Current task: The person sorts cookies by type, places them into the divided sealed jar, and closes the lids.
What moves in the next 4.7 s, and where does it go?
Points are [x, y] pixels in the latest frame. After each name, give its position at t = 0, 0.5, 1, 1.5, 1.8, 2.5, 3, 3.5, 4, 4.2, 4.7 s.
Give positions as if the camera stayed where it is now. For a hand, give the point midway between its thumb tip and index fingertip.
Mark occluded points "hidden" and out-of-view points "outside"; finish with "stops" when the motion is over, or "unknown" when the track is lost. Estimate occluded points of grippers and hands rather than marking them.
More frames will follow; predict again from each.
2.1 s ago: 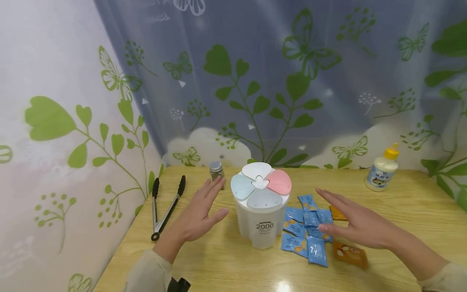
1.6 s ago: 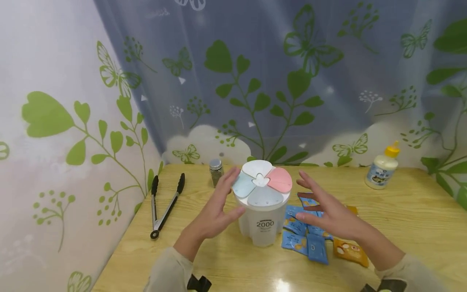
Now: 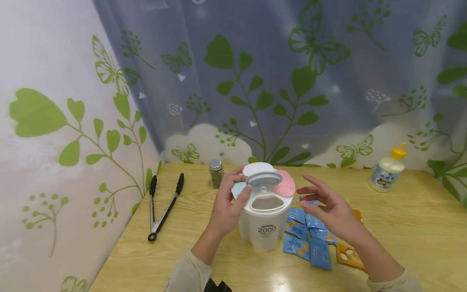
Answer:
orange cookie packet: [355, 216] [355, 216] [350, 214] [351, 213] [347, 202] [321, 193] [277, 188] [267, 194] hidden hidden hidden
right hand: [300, 187] [337, 196] [343, 212] [346, 215] [345, 204] [319, 183] [288, 178] [281, 185] [280, 187] [286, 187] [309, 198]

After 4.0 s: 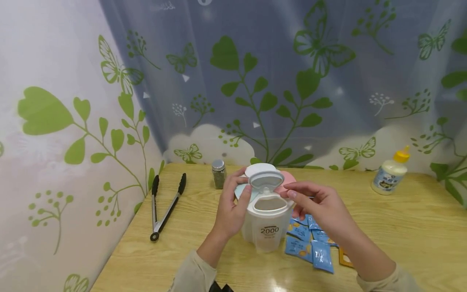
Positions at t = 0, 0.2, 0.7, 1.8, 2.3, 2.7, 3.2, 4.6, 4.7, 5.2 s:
orange cookie packet: [347, 259] [347, 259] [347, 259] [352, 257] [359, 263] [361, 264] [356, 251] [295, 186] [287, 184] [272, 193]
right hand: [284, 189] [290, 188] [312, 200] [340, 242] [346, 247] [347, 242] [342, 229] [302, 172] [298, 171] [288, 184]

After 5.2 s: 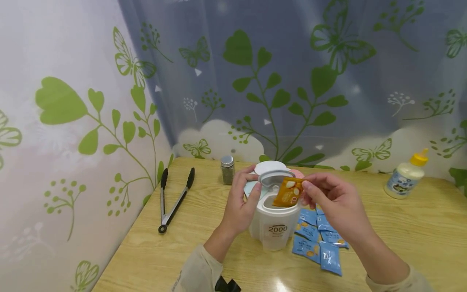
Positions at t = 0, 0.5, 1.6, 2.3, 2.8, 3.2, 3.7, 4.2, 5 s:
left hand: [258, 181] [258, 179] [263, 185] [258, 181] [268, 197] [268, 197] [259, 188] [260, 189] [260, 184]
right hand: [300, 184] [297, 187] [296, 185] [298, 187] [293, 190] [295, 190] [295, 190] [308, 191] [322, 193]

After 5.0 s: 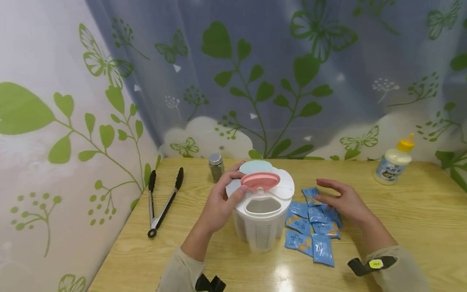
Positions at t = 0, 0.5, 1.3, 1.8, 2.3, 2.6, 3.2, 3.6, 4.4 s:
blue cookie packet: [312, 196] [312, 197] [317, 192] [314, 185] [309, 188] [286, 188] [268, 195] [262, 202] hidden
right hand: [312, 185] [308, 190] [315, 182] [312, 176] [309, 178] [291, 179] [277, 188] [273, 197] [298, 190]

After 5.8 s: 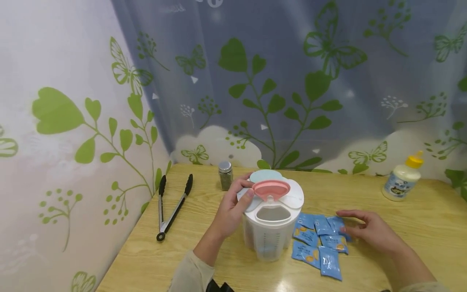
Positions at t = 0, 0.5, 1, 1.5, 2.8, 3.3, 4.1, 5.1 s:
blue cookie packet: [338, 226] [339, 227] [342, 225] [346, 212] [302, 188] [281, 206] hidden hidden
right hand: [332, 216] [332, 219] [337, 213] [340, 200] [304, 179] [284, 197] [311, 202] [318, 207]

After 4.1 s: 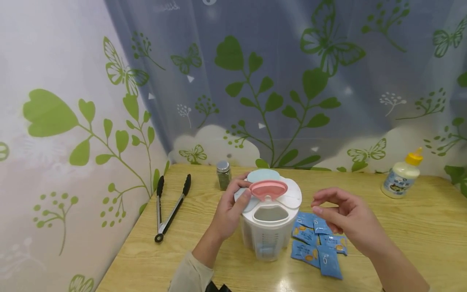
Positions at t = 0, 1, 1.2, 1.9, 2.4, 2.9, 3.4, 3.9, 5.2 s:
blue cookie packet: [321, 225] [321, 225] [321, 225] [326, 223] [327, 220] [329, 210] [315, 204] [281, 196] hidden
right hand: [310, 202] [317, 206] [313, 213] [316, 215] [320, 204] [322, 196] [311, 188] [286, 188] [305, 203]

